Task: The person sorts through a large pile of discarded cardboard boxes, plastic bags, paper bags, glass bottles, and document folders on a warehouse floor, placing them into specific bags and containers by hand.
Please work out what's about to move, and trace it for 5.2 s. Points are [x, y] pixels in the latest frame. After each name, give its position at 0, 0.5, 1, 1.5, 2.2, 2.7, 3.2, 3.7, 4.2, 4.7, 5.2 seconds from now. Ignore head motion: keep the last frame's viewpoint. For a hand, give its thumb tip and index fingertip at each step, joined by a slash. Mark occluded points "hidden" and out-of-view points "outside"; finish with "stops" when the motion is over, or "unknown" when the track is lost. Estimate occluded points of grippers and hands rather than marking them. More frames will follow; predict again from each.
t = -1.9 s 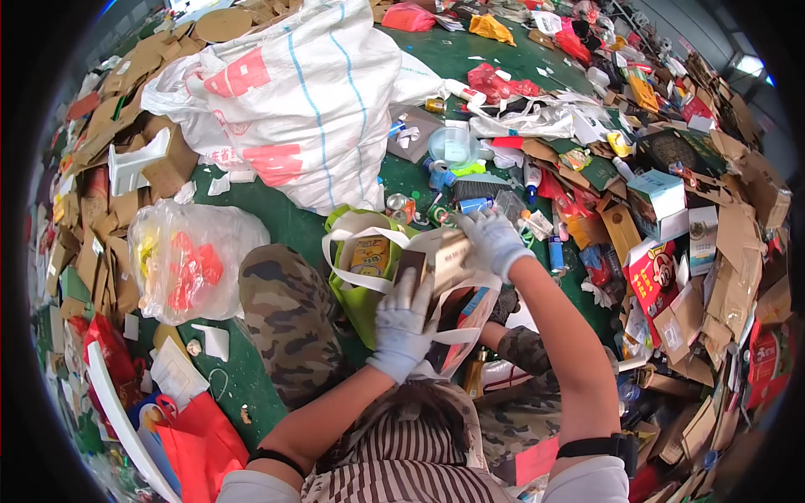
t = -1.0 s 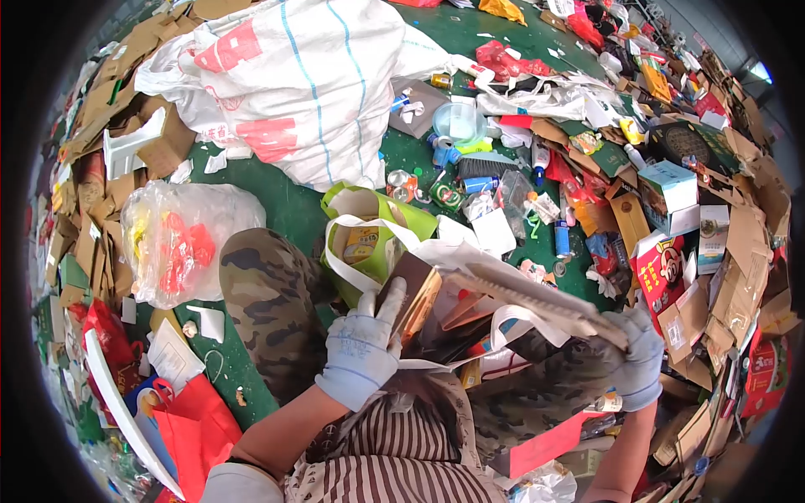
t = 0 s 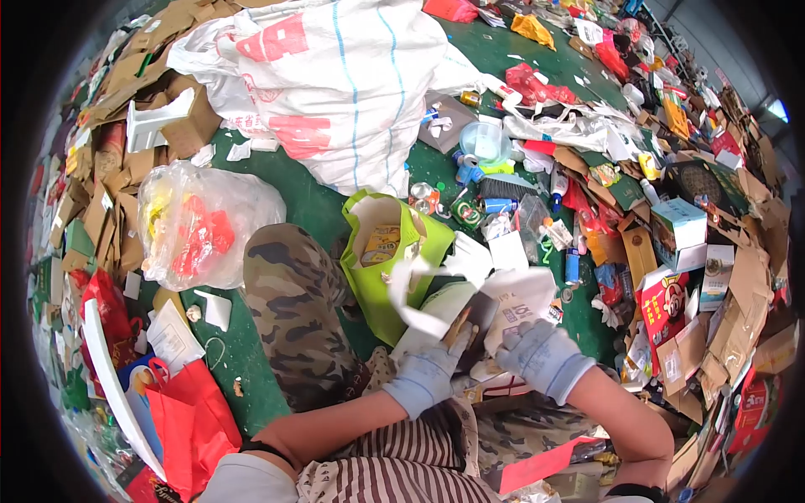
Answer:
white tote bag: [447, 321] [481, 306] [468, 321] [477, 333] [461, 328] [465, 328] [442, 321] [443, 279] [436, 246] [452, 267] [461, 292]
flattened beige carton with purple print: [516, 312] [499, 353] [474, 353] [464, 378] [515, 351] [518, 216] stops
dark brown box: [470, 324] [482, 323] [449, 321] [450, 338] [440, 346] [463, 362] stops
small white carton: hidden hidden hidden hidden hidden hidden hidden hidden [583, 377] [583, 377] [573, 361]
left hand: [465, 384]/[464, 322] [468, 323]/[450, 292] [432, 323]/[431, 306] [425, 330]/[432, 313] [416, 324]/[414, 318] [438, 339]/[436, 328] [435, 332]/[437, 321] [378, 238]/[378, 225] [377, 222]/[373, 200] [392, 227]/[382, 217] [424, 264]/[423, 239]
right hand: [517, 364]/[512, 354] [468, 401]/[468, 401] [489, 354]/[473, 339] [463, 420]/[447, 399] [457, 343]/[460, 303] [441, 322]/[438, 308] [430, 328]/[425, 320] [612, 347]/[612, 342] [528, 426]/[541, 426] [552, 409]/[551, 411] [562, 367]/[571, 373]

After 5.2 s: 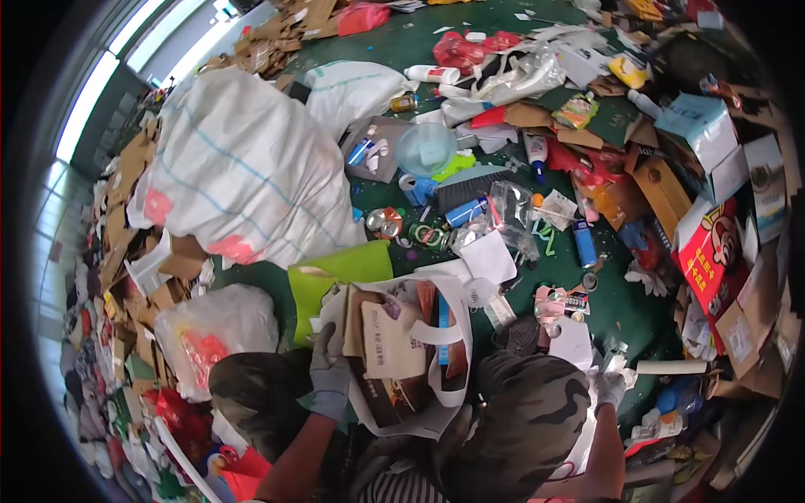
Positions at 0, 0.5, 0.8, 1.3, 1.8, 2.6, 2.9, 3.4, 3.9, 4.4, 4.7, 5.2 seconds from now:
white tote bag: [402, 358] [404, 353] [415, 348] [401, 359] [411, 343] stops
flattened beige carton with purple print: [390, 340] [365, 347] [371, 332] [410, 350] [396, 356] stops
dark brown box: [390, 392] [366, 399] hidden hidden hidden [380, 393] stops
small white carton: [614, 362] [391, 439] hidden hidden hidden hidden hidden hidden hidden hidden hidden hidden
brown cardboard box with shipping label: [748, 321] [748, 321] [748, 321] [748, 321] [751, 319] [622, 410] [645, 412] outside [136, 259] hidden hidden hidden
left hand: [339, 351]/[330, 326] [377, 376]/[349, 337] [377, 391]/[352, 356] [374, 372]/[355, 340] [372, 353]/[352, 324] [364, 401]/[358, 376] [311, 449]/[251, 395] outside [151, 336]/[150, 321] [188, 322]/[203, 307] [575, 374]/[579, 325] [628, 365]/[629, 357]
right hand: [600, 375]/[614, 376] [418, 480]/[389, 438] [414, 404]/[420, 391] [415, 424]/[415, 407] [735, 352]/[728, 357] [636, 422]/[643, 405] [642, 478]/[671, 430] outside/[387, 502] [553, 448]/[527, 400] [628, 392]/[632, 393] [605, 356]/[634, 348] [598, 355]/[624, 352]

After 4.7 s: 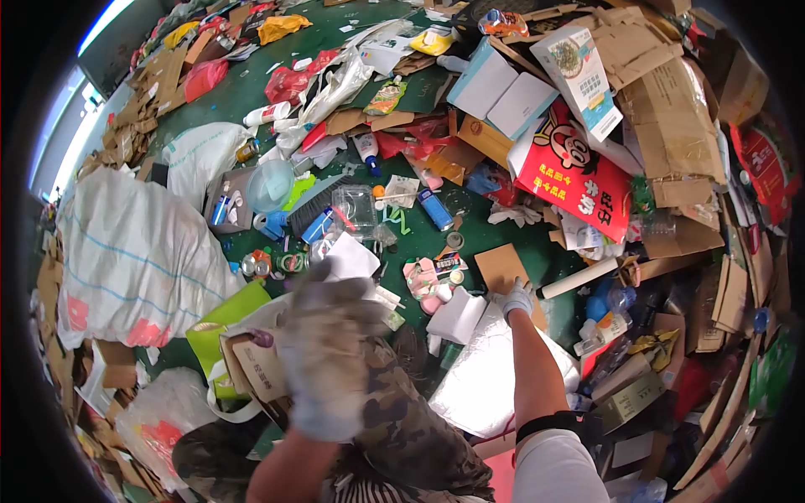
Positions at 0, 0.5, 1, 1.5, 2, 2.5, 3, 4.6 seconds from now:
large flattened taped cardboard box: [673, 132] [673, 132] [673, 132] [673, 132] [673, 132] [673, 132] [675, 102] [521, 297]
left hand: [315, 297]/[327, 261] [470, 288]/[472, 282] [501, 296]/[492, 274] unknown
right hand: [494, 297]/[521, 277] [489, 299]/[518, 286] [517, 284]/[519, 278] unknown

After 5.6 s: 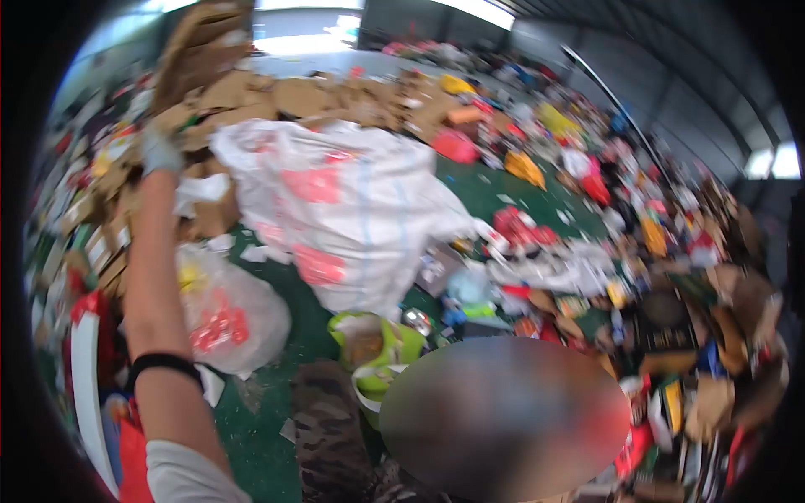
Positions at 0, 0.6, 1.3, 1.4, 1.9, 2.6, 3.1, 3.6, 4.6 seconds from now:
flattened cardboard with slots: hidden [555, 475] [596, 466] [628, 458] [523, 396] hidden hidden hidden hidden
red cartoon milk box: [633, 446] [633, 446] [633, 446] [633, 446] [633, 446] [633, 446] [633, 446] [638, 418] outside
left hand: [166, 140]/[179, 136] [249, 292]/[251, 280] [578, 432]/[573, 420] [590, 458]/[581, 445] [501, 429]/[502, 411] [353, 282]/[365, 279] [422, 329]/[427, 334] [415, 341]/[420, 345] [409, 347]/[410, 348]
right hand: outside outside/[588, 502] [595, 499]/[601, 490] [612, 500]/[610, 488] [554, 455]/[552, 437] [560, 478]/[552, 479] [601, 460]/[594, 461] [624, 450]/[611, 456] outside

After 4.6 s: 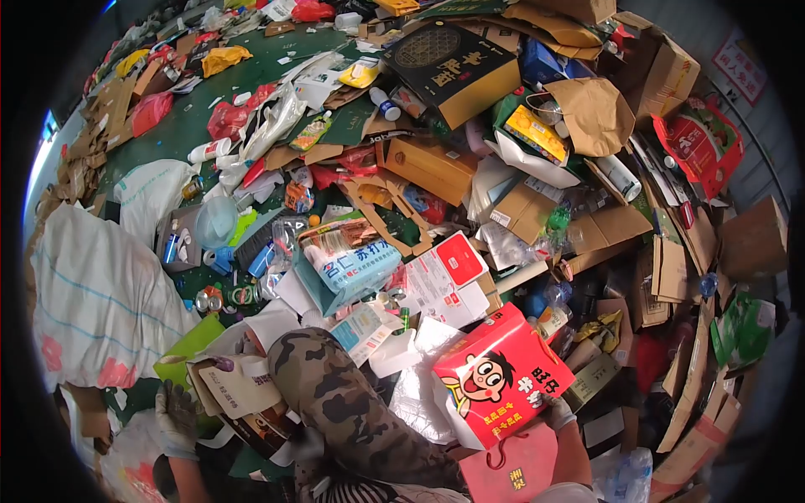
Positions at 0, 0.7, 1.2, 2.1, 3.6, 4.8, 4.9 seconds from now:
white tote bag: [249, 377] [254, 382] [263, 391] [279, 381] [278, 392] [273, 406] [273, 409]
flattened beige carton with purple print: [239, 384] [239, 384] [239, 384] [242, 381] [227, 372] stops
dark brown box: [267, 428] [267, 428] [267, 428] hidden [244, 413] [234, 419] [245, 424]
flattened white and red carton: [447, 279] [441, 280] [452, 287] [194, 393] [238, 372] [228, 355] [255, 375]
left hand: [160, 390]/[170, 380] [212, 433]/[180, 426] [207, 415]/[210, 403] [269, 418]/[265, 401] [249, 423]/[220, 412] [248, 437]/[215, 426] [254, 437]/[216, 427]
right hand: [543, 394]/[539, 387] [455, 285]/[482, 278] [464, 297]/[472, 283] [250, 428]/[244, 401] [260, 405]/[276, 394] [249, 381]/[259, 371] [267, 382]/[278, 370]

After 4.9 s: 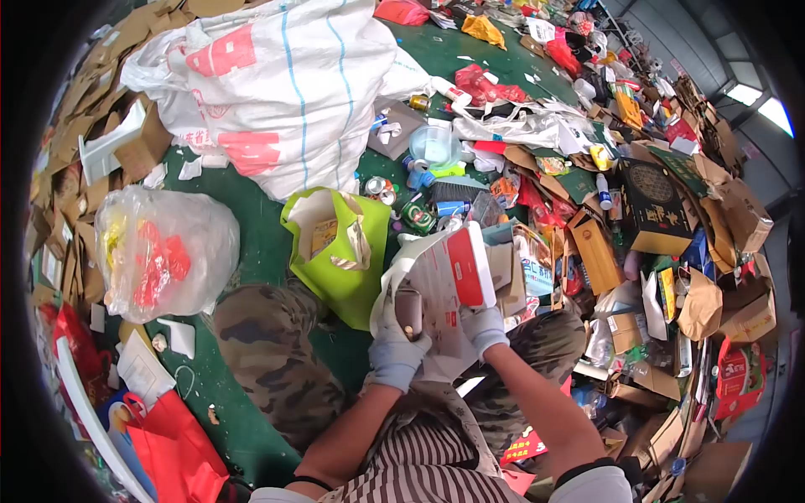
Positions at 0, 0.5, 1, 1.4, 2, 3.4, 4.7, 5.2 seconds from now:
white tote bag: [421, 321] [433, 304] [431, 288] [435, 285] [425, 279] [426, 292] stops
dark brown box: [409, 314] [407, 317] [378, 311] [395, 318] hidden [396, 292] stops
flattened white and red carton: [450, 287] [424, 268] [411, 267] stops
small brown box with black tape: hidden hidden [604, 331] [554, 327] [548, 321] hidden hidden hidden
light blue soda water box: [526, 262] [526, 262] [526, 262] [526, 262] [526, 262] [526, 262] [566, 327] [540, 439]
left hand: [423, 331]/[387, 295] [421, 333]/[383, 301] [398, 327]/[370, 302] [409, 303]/[382, 278] [393, 312]/[368, 287] unknown
right hand: [460, 300]/[468, 299] [419, 305]/[422, 313] [474, 350]/[482, 317] [545, 339]/[547, 343] [546, 320]/[542, 326] [580, 324]/[577, 327] [571, 356]/[562, 344] unknown

